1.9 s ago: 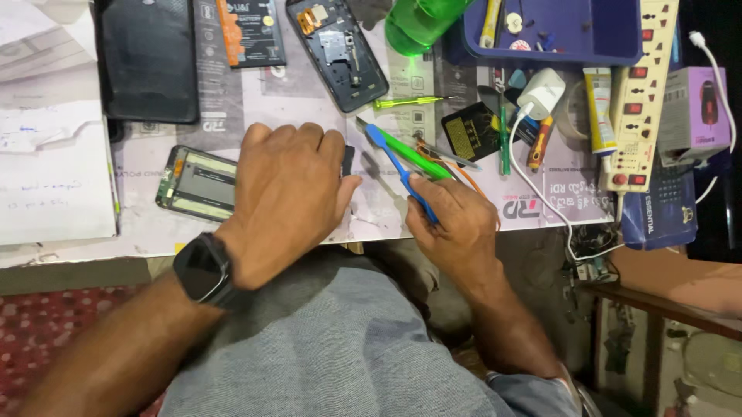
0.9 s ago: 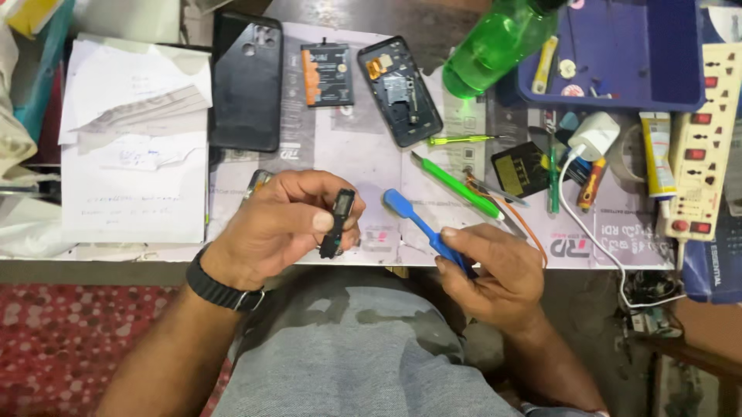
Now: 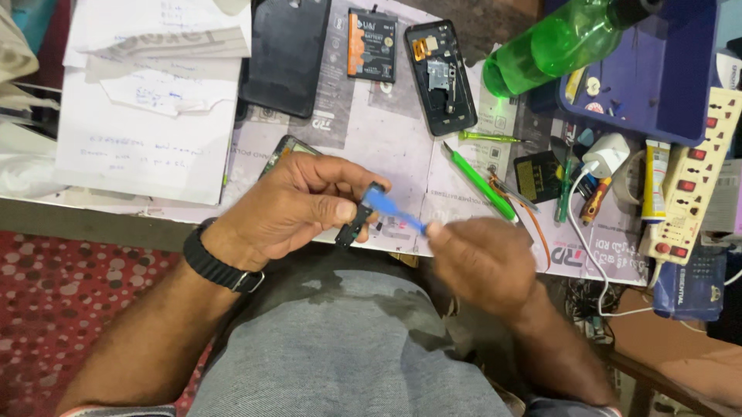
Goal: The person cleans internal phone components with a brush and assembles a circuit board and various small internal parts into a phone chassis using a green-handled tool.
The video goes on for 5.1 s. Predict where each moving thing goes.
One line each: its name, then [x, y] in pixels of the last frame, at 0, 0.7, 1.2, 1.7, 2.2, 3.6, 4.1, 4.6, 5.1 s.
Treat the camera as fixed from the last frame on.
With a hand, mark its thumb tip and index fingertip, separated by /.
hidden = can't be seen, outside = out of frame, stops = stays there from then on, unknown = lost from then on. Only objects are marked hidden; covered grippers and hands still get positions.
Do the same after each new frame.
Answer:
blue toothbrush: [422, 227] [427, 230] [442, 233] [452, 210] [439, 221] [415, 184] [419, 227] [410, 206] [404, 220]
small black phone speaker module: [361, 214] [365, 205] [374, 197] [374, 191] [376, 191] [388, 201] [372, 173] [367, 169] [376, 174]
left hand: [351, 211]/[380, 188] [353, 202]/[381, 178] [363, 211]/[380, 182] [370, 206]/[371, 167] [369, 206]/[373, 170] [384, 207]/[385, 179] [362, 182]/[363, 164] [361, 180]/[359, 160] [360, 185]/[364, 164]
right hand: [435, 245]/[433, 223] [434, 236]/[437, 224] [448, 236]/[452, 229] [459, 223]/[463, 207] [449, 230]/[452, 214] [419, 207]/[404, 172] [422, 245]/[424, 219] [415, 224]/[416, 197] [413, 234]/[409, 209]

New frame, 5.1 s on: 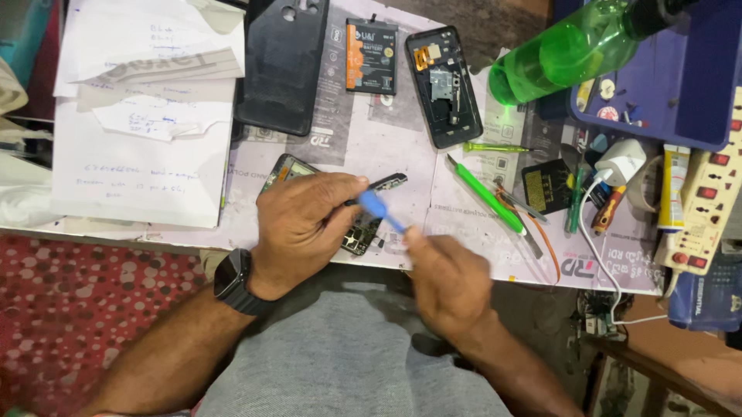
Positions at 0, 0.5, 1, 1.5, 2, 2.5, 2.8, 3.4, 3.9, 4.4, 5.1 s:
blue toothbrush: [406, 235] [396, 240] [404, 220] [395, 240] [410, 222] [414, 201] [460, 204] [504, 183] [479, 194] [488, 192] [489, 191]
small black phone speaker module: [377, 189] [377, 185] [376, 185] [376, 184] [371, 188] [375, 194] [406, 202] [437, 173] [425, 180] [419, 180] [429, 178]
left hand: [360, 200]/[364, 180] [363, 196]/[363, 179] [361, 196]/[362, 183] [352, 195]/[360, 177] [355, 198]/[355, 181] [350, 203]/[362, 186] [383, 215]/[394, 201] [403, 184]/[419, 170] [388, 189]/[412, 176] [401, 189]/[410, 177] [402, 184]/[418, 174]
right hand: [416, 248]/[411, 225] [405, 253]/[399, 234] [408, 237]/[409, 211] [404, 252]/[402, 236] [413, 232]/[413, 213] [422, 200]/[408, 195] [449, 203]/[446, 201] [497, 179]/[494, 178] [473, 195]/[467, 192] [490, 185]/[487, 181] [486, 184]/[484, 180]

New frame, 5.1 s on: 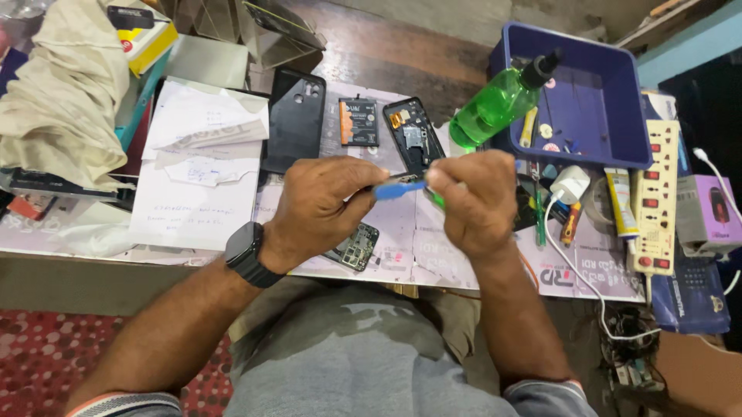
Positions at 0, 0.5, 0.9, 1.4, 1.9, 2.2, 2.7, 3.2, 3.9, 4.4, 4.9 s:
blue toothbrush: [434, 182] [445, 121] [435, 98] [419, 91] [419, 92] [417, 92] [433, 95] [426, 94] [446, 90] [464, 89] [480, 87]
small black phone speaker module: [392, 181] [398, 125] [393, 116] [382, 115] [383, 116] [382, 115] [385, 115] [384, 115] [369, 117] [377, 110] [376, 112]
left hand: [374, 189]/[382, 177] [383, 131]/[394, 117] [376, 127]/[383, 111] [370, 124]/[376, 106] [376, 125]/[376, 108] [373, 127]/[373, 110] [367, 123]/[374, 107] [370, 123]/[375, 107] [374, 123]/[373, 106] stops
right hand: [433, 180]/[427, 172] [431, 122]/[431, 114] [426, 119]/[418, 106] [413, 121]/[406, 107] [413, 118]/[402, 108] [408, 119]/[400, 110] [427, 121]/[416, 110] [414, 122]/[407, 111] [441, 110]/[428, 97] [452, 109]/[443, 95] [463, 105]/[460, 94]

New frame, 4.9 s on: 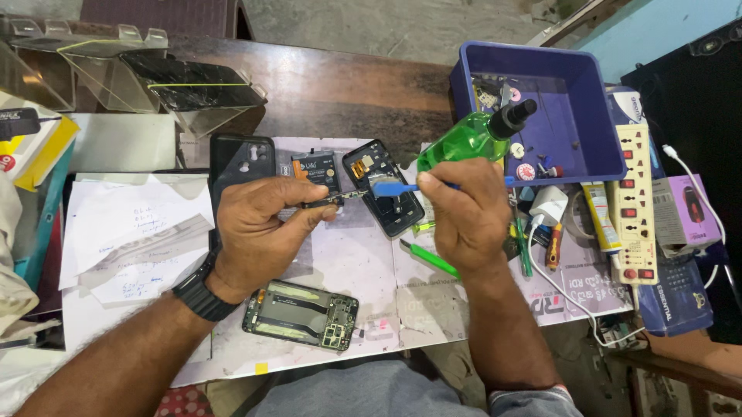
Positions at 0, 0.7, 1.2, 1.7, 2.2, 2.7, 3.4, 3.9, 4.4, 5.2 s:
blue toothbrush: [441, 185] [414, 193] [404, 190] [422, 196] [407, 202] [398, 190] [392, 279] [391, 253] stops
small black phone speaker module: [333, 199] [324, 205] [353, 209] [354, 205] [348, 203] [325, 186] [339, 234] [320, 273] [322, 297] [427, 246]
open phone chassis with circuit board: [300, 314] [300, 314] [300, 314] [300, 314] [300, 314] [300, 314] [300, 314] [323, 308] [342, 297] [350, 283]
left hand: [329, 209]/[324, 194] [334, 212]/[329, 196] [331, 218]/[338, 201] [340, 222]/[334, 197] [340, 222]/[334, 193] [331, 199]/[329, 173] [326, 217]/[344, 202] [332, 248]/[343, 241] [323, 278]/[324, 277] [355, 298]/[338, 253]
right hand: [426, 183]/[421, 179] [402, 191]/[388, 186] [386, 209]/[377, 191] [388, 211]/[389, 193] [371, 211]/[377, 191] [385, 187]/[373, 169] [377, 288]/[383, 267] [357, 341]/[343, 295] [364, 315]/[363, 275] [432, 272]/[438, 256]

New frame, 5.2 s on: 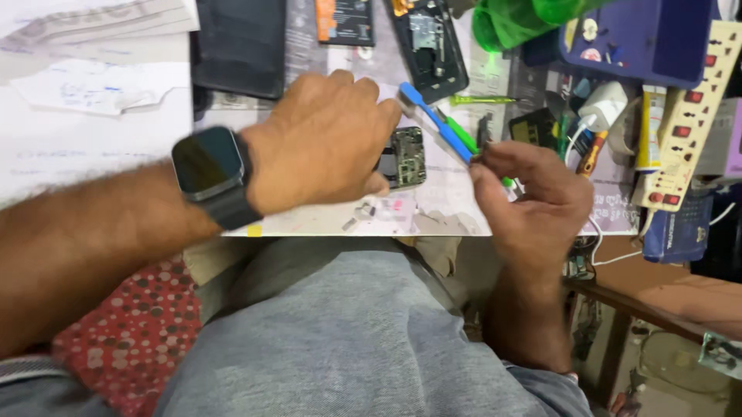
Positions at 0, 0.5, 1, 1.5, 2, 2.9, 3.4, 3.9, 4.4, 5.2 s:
small black phone speaker module: [483, 137] [431, 169] [328, 184] [308, 187] [307, 187] [325, 182] [319, 179] [324, 180] [330, 172] [320, 176]
open phone chassis with circuit board: [377, 162] [356, 153] [356, 141] [352, 148] [352, 149] [349, 138] [364, 143] [373, 144] [368, 111] [368, 117]
left hand: [379, 180]/[371, 122] [362, 187]/[340, 130] [299, 137]/[315, 128] [308, 149]/[318, 139] [312, 152]/[322, 140] [300, 208]/[312, 188] [304, 217]/[317, 189] [321, 177]/[306, 110] [322, 159]/[320, 119] [327, 166]/[329, 148]
right hand: [479, 170]/[494, 152] [434, 197]/[440, 171] [349, 212]/[348, 196] [333, 216]/[331, 201] [330, 217]/[325, 199] [383, 139]/[388, 99] [401, 127]/[414, 87] [422, 124]/[426, 91] [365, 188]/[371, 133] [333, 187]/[330, 171]

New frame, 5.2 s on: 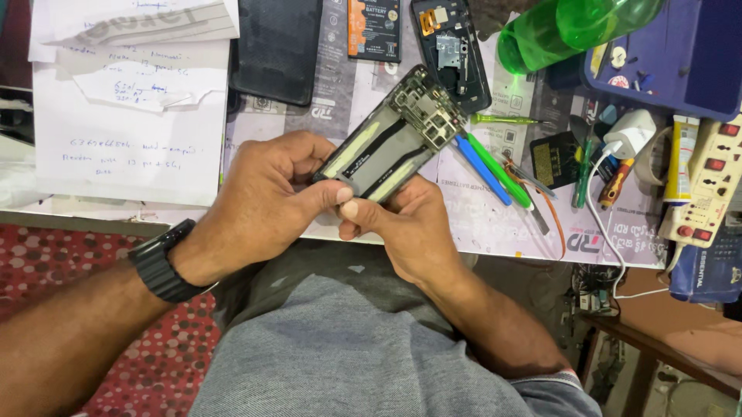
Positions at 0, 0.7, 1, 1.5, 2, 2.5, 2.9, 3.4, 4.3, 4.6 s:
small black phone speaker module: [340, 197] [326, 200] [320, 196] [310, 196] stops
open phone chassis with circuit board: [390, 141] [365, 161] [361, 158] [352, 163] stops
small yellow-green screwdriver: [506, 119] [506, 119] [503, 114] [558, 107] [506, 82] [499, 75] [496, 76] [504, 78] [496, 71] [504, 74]
left hand: [346, 185]/[349, 168] [327, 178]/[316, 174] [320, 176]/[291, 159] [304, 186]/[289, 152] [314, 153]/[297, 126] [299, 153]/[295, 138] [301, 152]/[296, 135] [331, 142]/[333, 123] [326, 102]/[327, 92] [325, 103]/[328, 90]
right hand: [351, 205]/[348, 189] [454, 201]/[456, 196] [521, 124]/[521, 110] [539, 120]/[576, 65] [515, 77]/[556, 42] [509, 69]/[552, 31] [506, 69]/[546, 35] [517, 72]/[563, 43] [503, 67]/[540, 35] [515, 69]/[556, 39]

